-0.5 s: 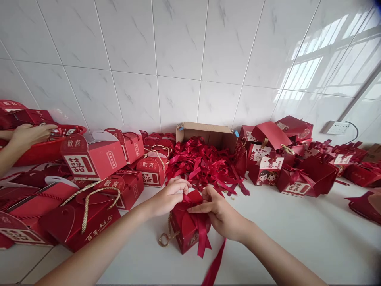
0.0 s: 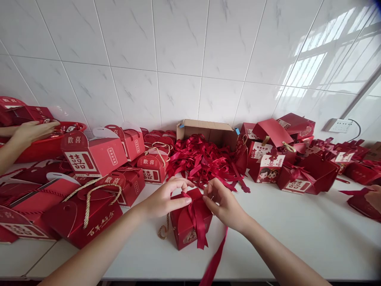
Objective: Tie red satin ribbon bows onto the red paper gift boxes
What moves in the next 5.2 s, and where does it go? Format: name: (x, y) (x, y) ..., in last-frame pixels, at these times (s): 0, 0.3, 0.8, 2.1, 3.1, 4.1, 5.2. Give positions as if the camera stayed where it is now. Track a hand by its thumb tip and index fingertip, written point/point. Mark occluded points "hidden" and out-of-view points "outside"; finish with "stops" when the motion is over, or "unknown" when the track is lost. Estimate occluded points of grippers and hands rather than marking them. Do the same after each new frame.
small red paper gift box: (190, 223) (191, 222) (191, 221) (191, 221) (191, 221) (188, 223) (290, 195)
red satin ribbon bow: (194, 207) (194, 203) (193, 203) (195, 203) (194, 202) (192, 203) (291, 184)
left hand: (192, 199)/(184, 199) (195, 193)/(191, 197) (192, 191)/(188, 200) (198, 196)/(194, 199) (198, 200)/(192, 206) (190, 192)/(185, 200) (179, 186)/(178, 174)
right hand: (205, 197)/(210, 196) (207, 197)/(213, 199) (203, 196)/(206, 197) (201, 188)/(207, 196) (204, 189)/(212, 200) (206, 189)/(212, 201) (282, 203)/(321, 199)

